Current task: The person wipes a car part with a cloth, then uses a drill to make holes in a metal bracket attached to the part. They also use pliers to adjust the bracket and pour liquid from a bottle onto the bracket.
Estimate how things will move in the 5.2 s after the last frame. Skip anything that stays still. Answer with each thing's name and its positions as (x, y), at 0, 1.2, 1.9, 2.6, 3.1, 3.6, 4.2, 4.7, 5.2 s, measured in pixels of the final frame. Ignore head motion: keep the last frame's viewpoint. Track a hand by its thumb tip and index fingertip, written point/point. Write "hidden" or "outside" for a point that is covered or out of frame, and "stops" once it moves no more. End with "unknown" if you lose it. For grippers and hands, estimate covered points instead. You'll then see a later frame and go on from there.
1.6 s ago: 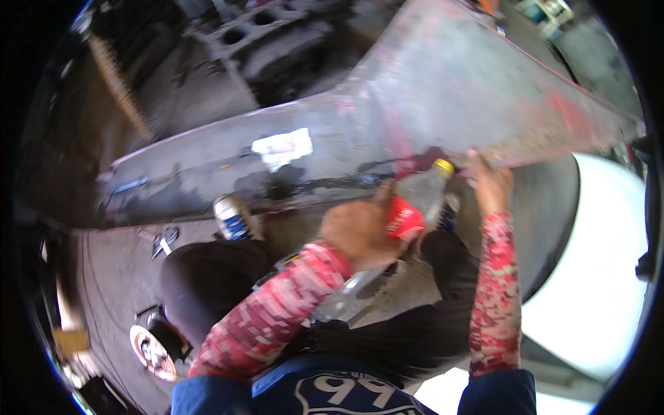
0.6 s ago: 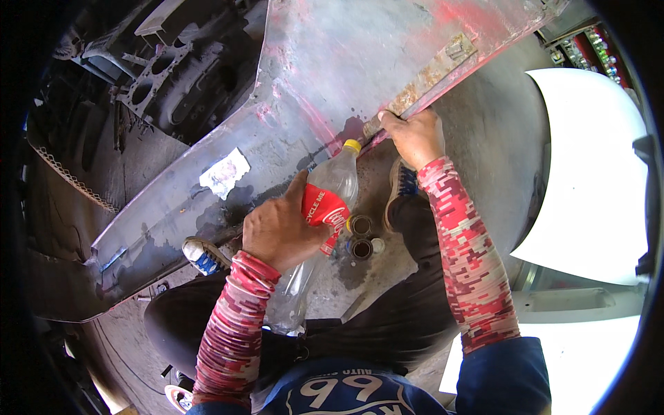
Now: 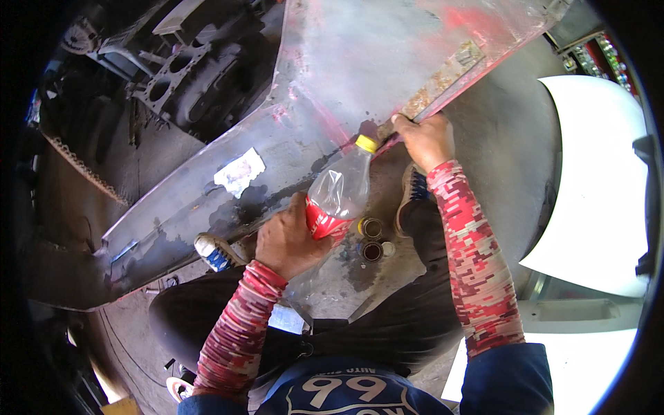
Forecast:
clear plastic bottle with red label and yellow cap: (327, 216) (325, 261) (324, 271) stops
left hand: (329, 236)/(308, 195) (313, 275)/(306, 248) (325, 194)/(323, 181) (352, 171)/(344, 152) (295, 189)/(297, 166) (396, 148)/(400, 106) (405, 162)/(408, 111) (379, 138)/(363, 93) (261, 252)/(257, 222)
right hand: (398, 112)/(407, 126) (403, 109)/(412, 123) (399, 113)/(408, 122) (401, 111)/(410, 128) (411, 106)/(417, 114) (433, 87)/(442, 82) (438, 88)/(445, 87) (435, 88)/(445, 82) (435, 81)/(441, 78)

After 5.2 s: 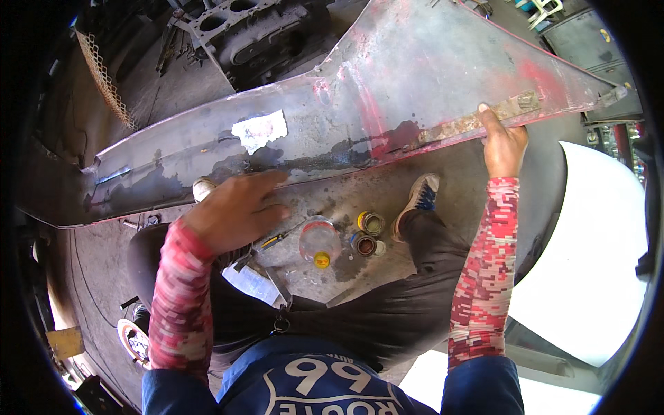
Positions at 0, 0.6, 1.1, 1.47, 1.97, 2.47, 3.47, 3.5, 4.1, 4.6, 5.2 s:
grey and red car bumper: (337, 124) (330, 123) (329, 122) (327, 118) (342, 120) (347, 117) (352, 105) (352, 104) (357, 99) stops
worn orange heat gun: hidden (180, 269) (190, 264) (157, 242) (79, 172) (257, 33) (353, 125) (354, 125) (363, 125) stops
left hand: (278, 206)/(280, 175) (149, 275)/(153, 269) (207, 267)/(192, 258) (203, 260)/(192, 257) (105, 207)/(100, 192) (221, 113)/(249, 80) (346, 170)/(360, 156) (347, 170)/(361, 155) (355, 163)/(371, 151) stops
right hand: (483, 106)/(487, 106) (510, 102)/(518, 115) (514, 115)/(521, 119) (501, 111)/(509, 108) (487, 103)/(492, 105) (489, 106)/(493, 107) (495, 104)/(500, 108) stops

